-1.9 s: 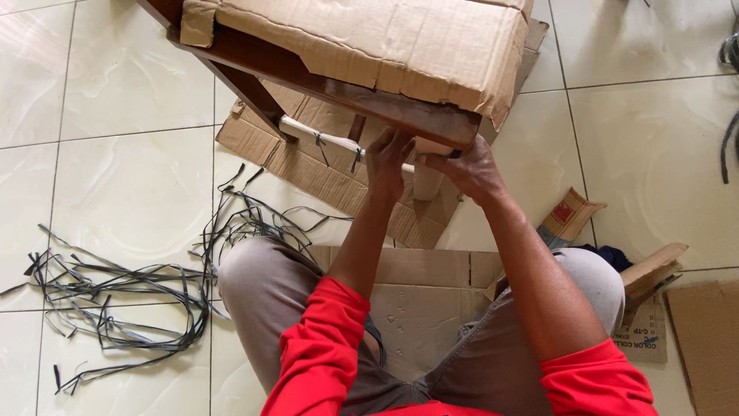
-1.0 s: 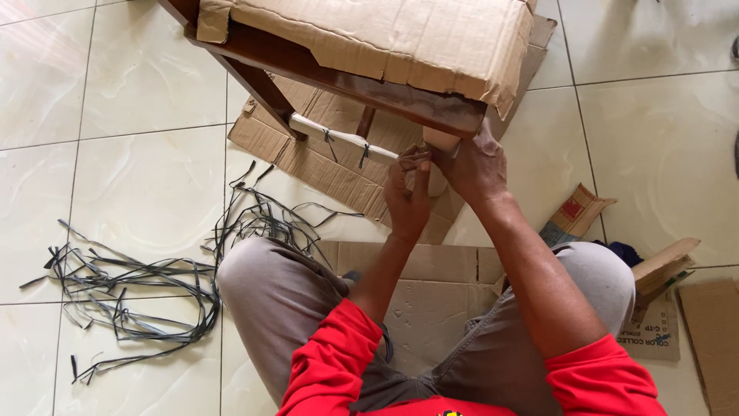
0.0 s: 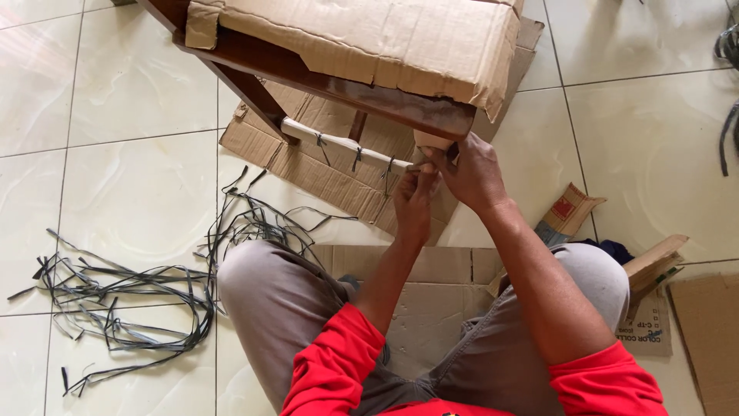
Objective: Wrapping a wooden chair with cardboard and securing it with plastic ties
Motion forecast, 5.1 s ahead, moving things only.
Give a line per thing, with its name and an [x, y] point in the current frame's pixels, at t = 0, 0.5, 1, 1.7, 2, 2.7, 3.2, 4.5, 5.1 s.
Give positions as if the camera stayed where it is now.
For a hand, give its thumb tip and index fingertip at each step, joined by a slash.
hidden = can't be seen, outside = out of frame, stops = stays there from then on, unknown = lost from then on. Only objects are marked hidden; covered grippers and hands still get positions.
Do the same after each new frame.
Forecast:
black plastic tie: [425, 158] [432, 160] [436, 164] [429, 158] [429, 154] [435, 164] [432, 158] [437, 160] [434, 147]
left hand: [429, 167]/[433, 169] [430, 166]/[433, 172] [442, 171]/[443, 172] [431, 179]/[434, 177] [434, 185]/[437, 182] [424, 168]/[422, 171] [415, 155]/[422, 158] [432, 168]/[430, 164] [412, 153]/[417, 149]
right hand: [429, 151]/[448, 149] [451, 164]/[452, 165] [439, 194]/[438, 197] [427, 162]/[430, 156] [434, 165]/[432, 161] [443, 172]/[436, 170] [438, 168]/[437, 167] [454, 166]/[453, 158] [459, 152]/[460, 152]

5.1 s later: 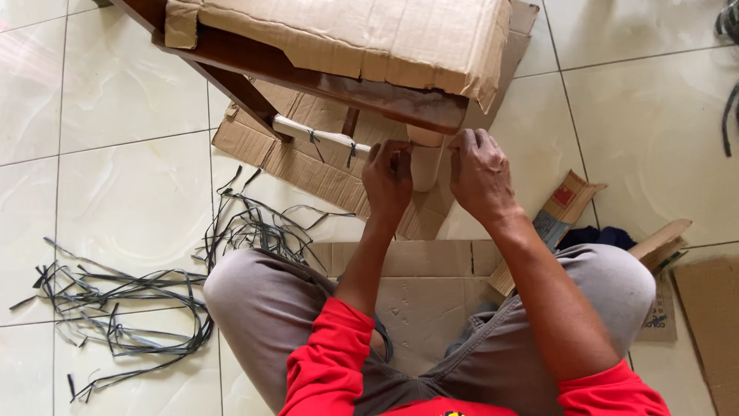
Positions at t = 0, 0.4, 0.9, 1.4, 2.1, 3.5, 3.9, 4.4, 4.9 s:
black plastic tie: [428, 146] [436, 150] [438, 147] [437, 154] [436, 151] [442, 147] [436, 153] [439, 155] [442, 156]
left hand: [405, 152]/[410, 149] [423, 176]/[433, 155] [419, 178]/[434, 150] [422, 181]/[435, 171] [420, 162]/[432, 154] [429, 157]/[435, 154] [427, 164]/[432, 158] [418, 157]/[425, 151] [427, 159]/[429, 152]
right hand: [454, 150]/[455, 150] [455, 154]/[451, 147] [458, 152]/[451, 145] [442, 165]/[438, 158] [437, 159]/[436, 157] [443, 160]/[442, 157] [440, 167]/[439, 161] [444, 164]/[446, 158] [451, 175]/[452, 175]

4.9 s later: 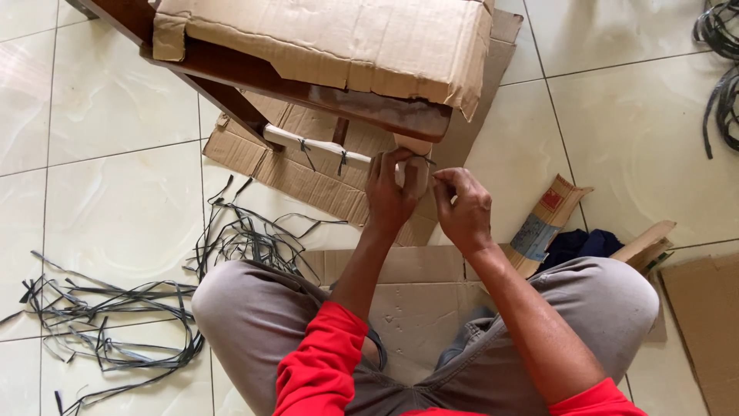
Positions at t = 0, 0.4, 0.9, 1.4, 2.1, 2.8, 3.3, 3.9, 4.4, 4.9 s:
bent black plastic tie: [314, 221] [314, 221] [314, 221] [314, 221] [314, 221] [310, 220] [293, 230] [320, 243] [312, 231] [312, 231]
left hand: [412, 163]/[412, 156] [412, 155]/[413, 156] [384, 194]/[378, 189] [342, 264]/[331, 255] [296, 267]/[288, 268] [326, 246]/[328, 236] [340, 230]/[340, 216] [295, 201]/[284, 194] [261, 232]/[256, 232] [315, 252]/[311, 238]
right hand: [436, 179]/[436, 178] [434, 190]/[434, 191] [400, 228]/[405, 226] [374, 253]/[377, 249] [367, 255]/[369, 250] [379, 261]/[381, 255] [369, 250]/[372, 243] [354, 223]/[352, 230] [361, 240]/[367, 243] [381, 274]/[381, 270]

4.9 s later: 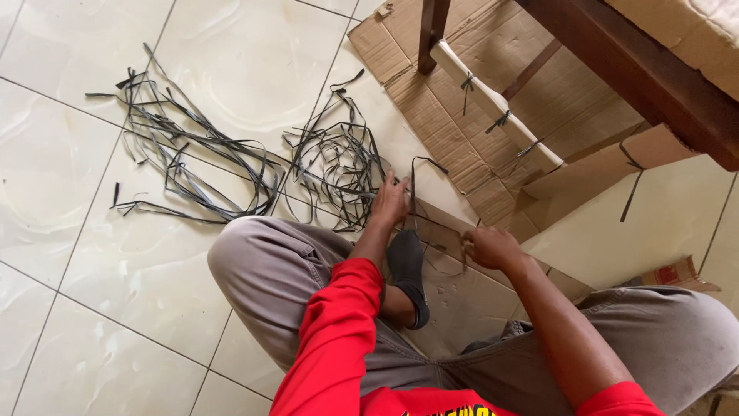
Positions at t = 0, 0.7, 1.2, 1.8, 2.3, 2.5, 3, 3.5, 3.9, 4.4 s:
black plastic tie: [413, 210] [415, 186] [469, 145] [523, 181] [569, 193] [635, 194] [605, 196] [574, 146] [555, 173] [565, 188]
left hand: [406, 193]/[407, 178] [419, 148]/[413, 141] [470, 160]/[461, 144] [526, 190]/[519, 177] [553, 178]/[547, 167] [553, 159]/[545, 152] [579, 133]/[590, 122] [564, 142]/[563, 138] [547, 173]/[541, 171] [568, 191]/[559, 190]
right hand: [466, 248]/[464, 244] [468, 228]/[468, 223] [524, 177]/[526, 173] [517, 199]/[523, 186] [589, 204]/[583, 211] [658, 213]/[649, 218] [631, 148]/[626, 153] [612, 147]/[609, 153] [604, 182]/[596, 183] [571, 203]/[568, 204]

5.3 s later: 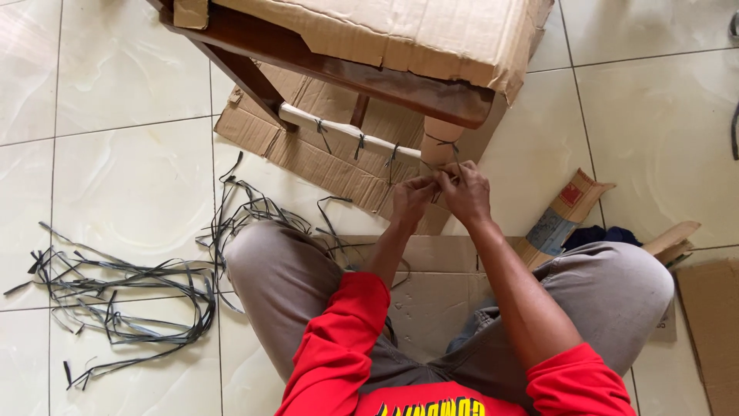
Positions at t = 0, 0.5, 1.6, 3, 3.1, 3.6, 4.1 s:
left hand: [442, 183]/[443, 183] [436, 192]/[435, 176] [431, 170]/[434, 174] [427, 174]/[428, 171] [428, 175]/[431, 173] [430, 174]/[433, 174] [428, 177]/[438, 170]
right hand: [441, 173]/[442, 175] [447, 175]/[447, 177] [446, 174]/[449, 174] [460, 163]/[463, 162] [460, 162]/[462, 160] [459, 157]/[460, 155] [457, 166]/[451, 161]

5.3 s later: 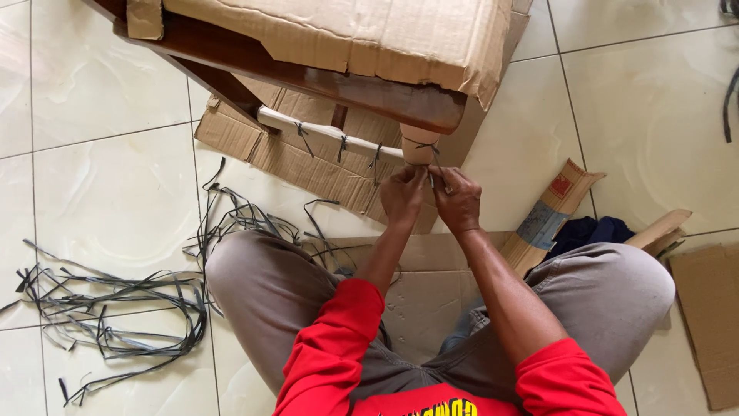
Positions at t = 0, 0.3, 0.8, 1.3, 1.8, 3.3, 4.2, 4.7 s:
black plastic tie: [425, 166] [425, 166] [427, 164] [426, 165] [422, 166] [429, 166] [429, 173] [423, 183]
left hand: [424, 170]/[424, 173] [422, 169]/[422, 172] [421, 174]/[420, 175] [419, 174]/[417, 175] [414, 173]/[413, 172] [415, 167]/[416, 169] [432, 167]/[427, 170] [409, 199]/[409, 194]
right hand: [434, 173]/[428, 171] [434, 170]/[441, 165] [432, 170]/[429, 167] [428, 174]/[424, 170] [427, 175]/[426, 170] [444, 172]/[447, 176] [433, 190]/[435, 196] [418, 224]/[421, 223]

